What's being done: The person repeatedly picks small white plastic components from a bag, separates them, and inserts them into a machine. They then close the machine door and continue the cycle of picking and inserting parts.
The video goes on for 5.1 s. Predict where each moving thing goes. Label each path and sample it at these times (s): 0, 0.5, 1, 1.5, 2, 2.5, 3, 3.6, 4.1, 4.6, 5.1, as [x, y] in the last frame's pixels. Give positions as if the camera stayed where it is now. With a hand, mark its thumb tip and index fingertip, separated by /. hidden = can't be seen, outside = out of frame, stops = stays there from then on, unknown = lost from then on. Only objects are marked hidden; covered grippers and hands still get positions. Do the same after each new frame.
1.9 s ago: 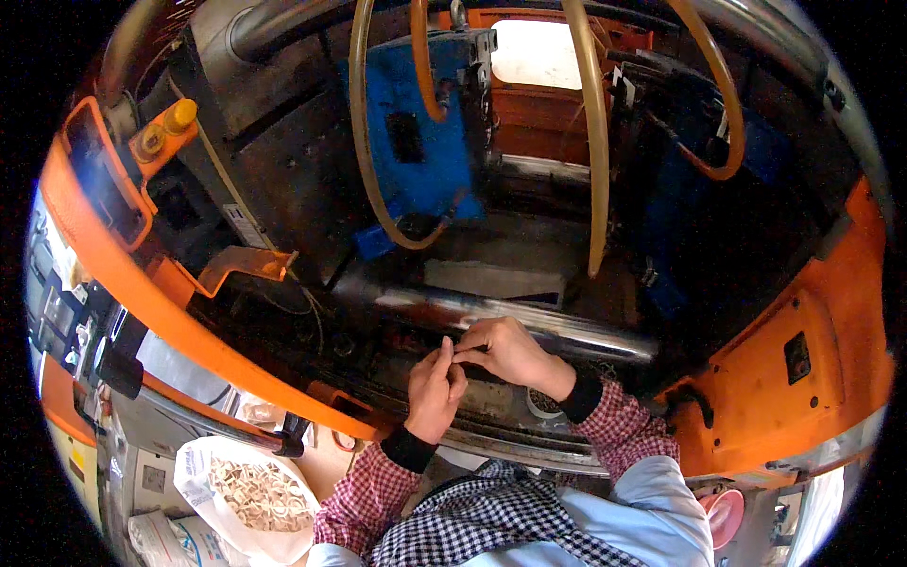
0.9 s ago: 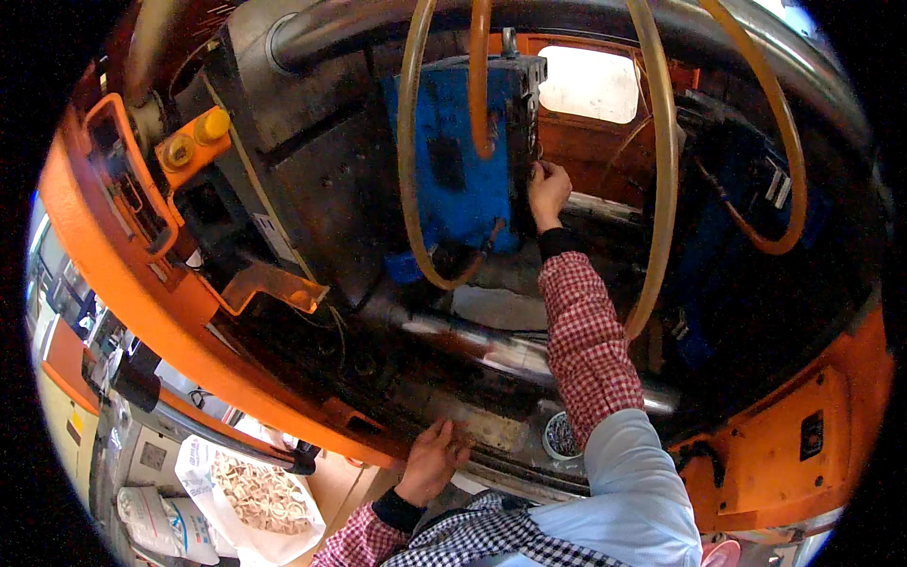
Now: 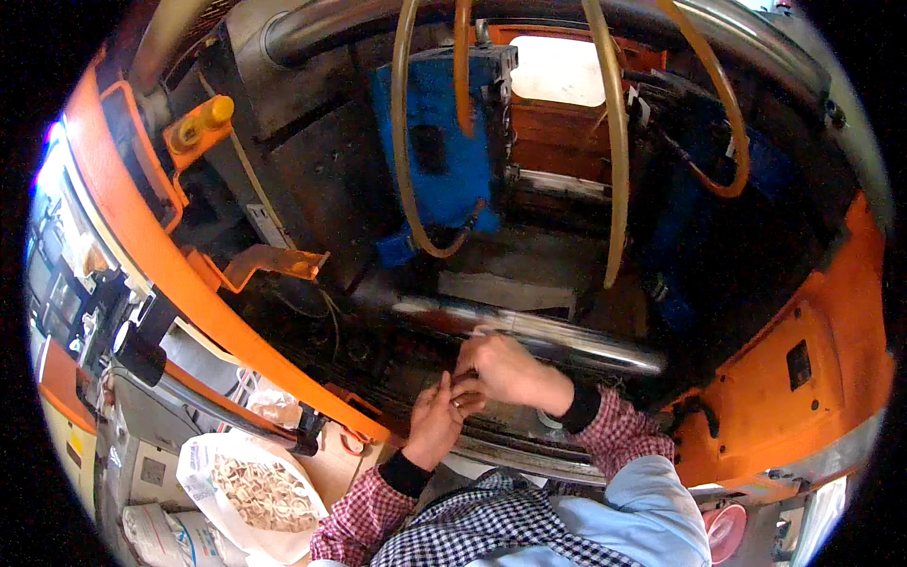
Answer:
left hand: [446, 375]/[472, 379] [451, 369]/[477, 376] [449, 384]/[475, 386] [435, 398]/[458, 400] [435, 400]/[448, 399] [453, 380]/[478, 391] [446, 371]/[479, 385] [428, 401]/[459, 413] [433, 399]/[459, 410] [427, 405]/[459, 416] [437, 411]/[470, 428]
right hand: [460, 384]/[463, 369] [468, 386]/[469, 374] [512, 187]/[513, 184] [510, 127]/[522, 117] [500, 147]/[510, 120] [469, 396]/[472, 381] [471, 379]/[469, 371] [511, 100]/[517, 101] [505, 99]/[513, 100] [506, 106]/[509, 102] [515, 139]/[509, 124]

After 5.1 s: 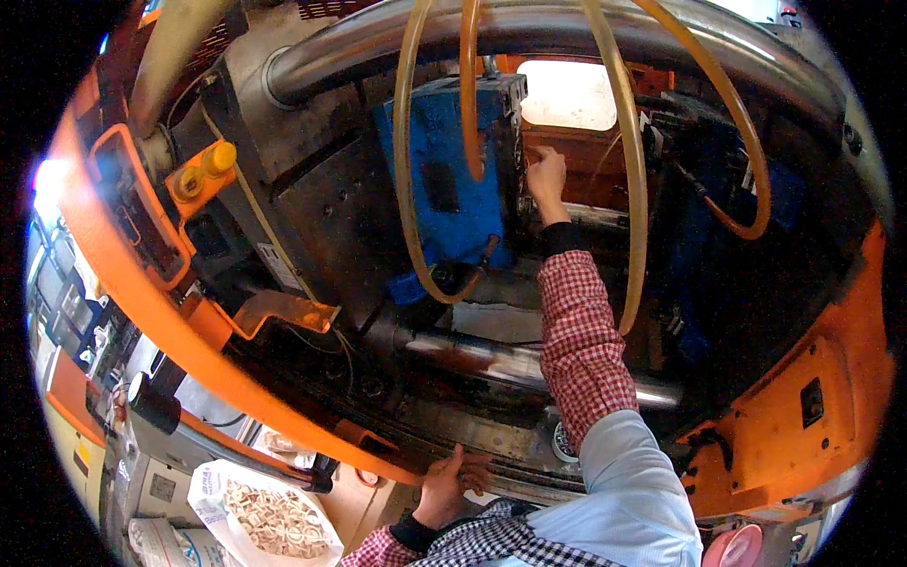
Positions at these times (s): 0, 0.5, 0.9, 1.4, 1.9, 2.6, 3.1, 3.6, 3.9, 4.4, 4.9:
orange sliding machine door: [177, 357] [177, 357] [177, 357] [177, 357] [218, 326] [747, 558] [727, 556] [282, 480] stops
left hand: [457, 446]/[489, 462] [460, 452]/[486, 467] [448, 463]/[473, 470] [304, 468]/[275, 455] [382, 503]/[378, 488] [667, 565]/[676, 550] outside/[710, 536] [420, 562]/[424, 551] outside/[323, 565] [314, 531]/[310, 528] [289, 549]/[291, 549]
right hand: [536, 169]/[529, 153] [545, 188]/[535, 172] [541, 198]/[533, 185] [537, 217]/[534, 209] [502, 534]/[510, 528] [514, 532]/[524, 522] [511, 513]/[512, 503] [428, 549]/[427, 545] [353, 554]/[353, 548] [357, 551]/[357, 547] [273, 506]/[265, 497]

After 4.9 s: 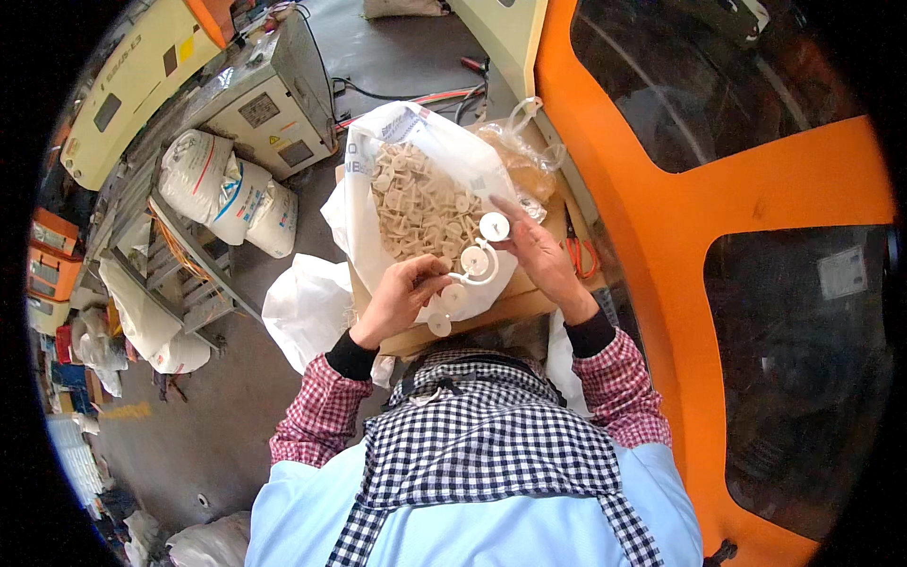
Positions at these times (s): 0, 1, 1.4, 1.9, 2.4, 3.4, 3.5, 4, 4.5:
white plastic runner with round parts: [465, 276] [440, 250] [424, 254] [430, 245] [455, 270] [421, 259] [433, 265] [447, 268] [425, 259]
left hand: [448, 280]/[445, 280] [434, 264]/[438, 268] [422, 266]/[429, 269] [425, 274]/[424, 269] [438, 289]/[435, 285] [409, 273]/[411, 274] [419, 278]/[423, 278] [433, 288]/[452, 295] [418, 278]/[425, 281]
right hand: [513, 226]/[492, 205] [469, 306]/[458, 287] [470, 300]/[468, 268] [468, 234]/[467, 230] [467, 233]/[459, 224] [474, 215]/[481, 203] [454, 239]/[448, 220] [461, 294]/[443, 279] [455, 291]/[445, 285]

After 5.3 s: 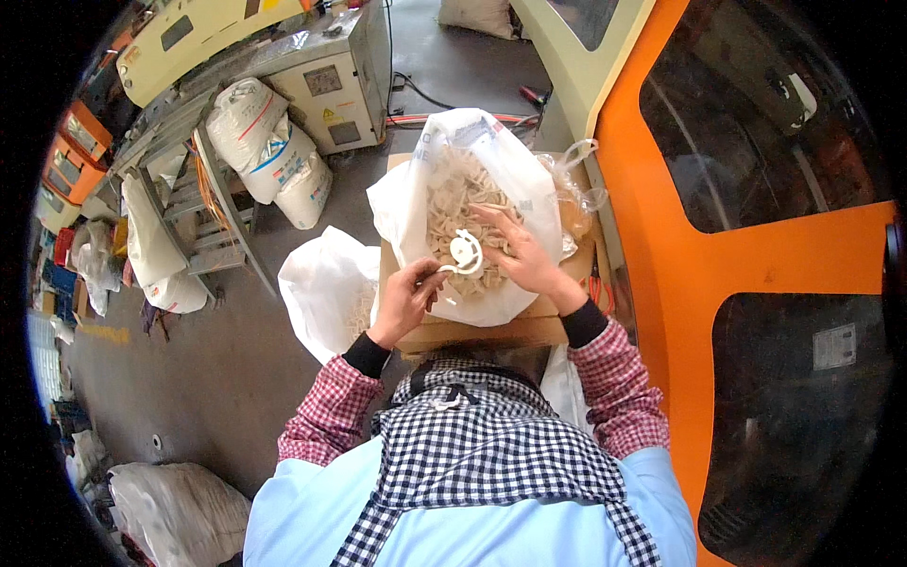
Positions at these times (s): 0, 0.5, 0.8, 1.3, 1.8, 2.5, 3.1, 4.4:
orange sliding machine door: [758, 323] [758, 323] [758, 323] [758, 323] [758, 323] [758, 323] hidden [766, 206]
white plastic runner with round parts: [463, 255] [461, 291] [457, 297] [465, 314] hidden hidden hidden hidden
left hand: [443, 277]/[444, 277] [448, 304]/[460, 310] [447, 310]/[453, 313] [425, 337]/[428, 321] [317, 302]/[301, 294] [648, 456]/[683, 443] outside [716, 315]/[716, 272]
right hand: [486, 246]/[483, 214] [477, 317]/[457, 308] [470, 319]/[459, 313] [474, 277]/[479, 301] [518, 262]/[519, 270] [660, 462]/[654, 446] [634, 498]/[606, 496] [683, 450]/[691, 441]

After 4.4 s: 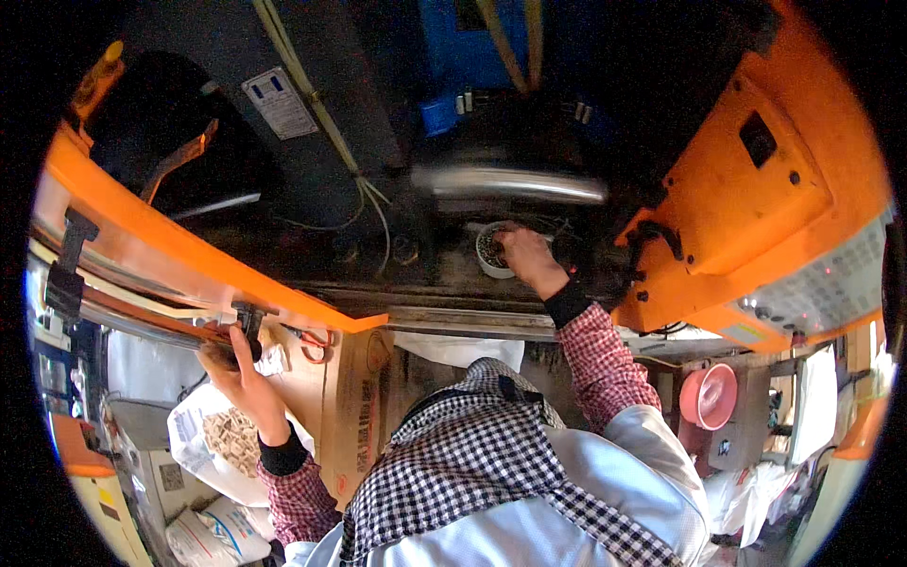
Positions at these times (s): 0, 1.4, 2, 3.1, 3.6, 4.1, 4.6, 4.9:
orange sliding machine door: [156, 269] [87, 239] stops
white plastic runner with round parts: hidden hidden hidden [410, 17] [429, 47] [249, 432] hidden hidden
left hand: [236, 336]/[212, 324] [478, 245]/[491, 240] [434, 293]/[440, 291] [381, 348]/[388, 352] [386, 366]/[397, 371] [369, 408]/[377, 408] [376, 345]/[386, 345] [410, 270]/[422, 268]
right hand: [509, 252]/[502, 239] [501, 240]/[500, 231] [452, 242]/[459, 238] [438, 1]/[432, 6] [465, 53]/[466, 53] [290, 424]/[271, 415] [389, 350]/[385, 341] [434, 241]/[428, 236]

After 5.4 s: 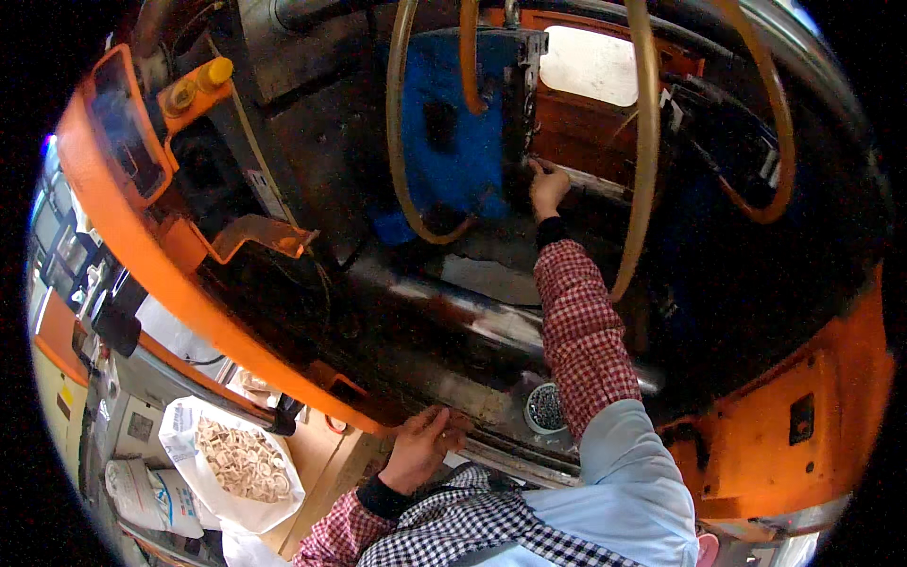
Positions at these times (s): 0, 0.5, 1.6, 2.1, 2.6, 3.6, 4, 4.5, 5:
left hand: [443, 410]/[456, 413] [447, 405]/[458, 404] [453, 360]/[467, 372] [446, 381]/[456, 387] [438, 379]/[448, 384] [453, 358]/[463, 378] [446, 357]/[461, 364] [439, 382]/[453, 389] [439, 380]/[452, 382]
right hand: [532, 163]/[539, 165] [526, 166]/[528, 156] [472, 370]/[469, 363] [537, 150]/[541, 149] [535, 140]/[537, 138] [469, 374]/[469, 364] [483, 307]/[481, 300] [537, 113]/[541, 112] [537, 127]/[542, 108]

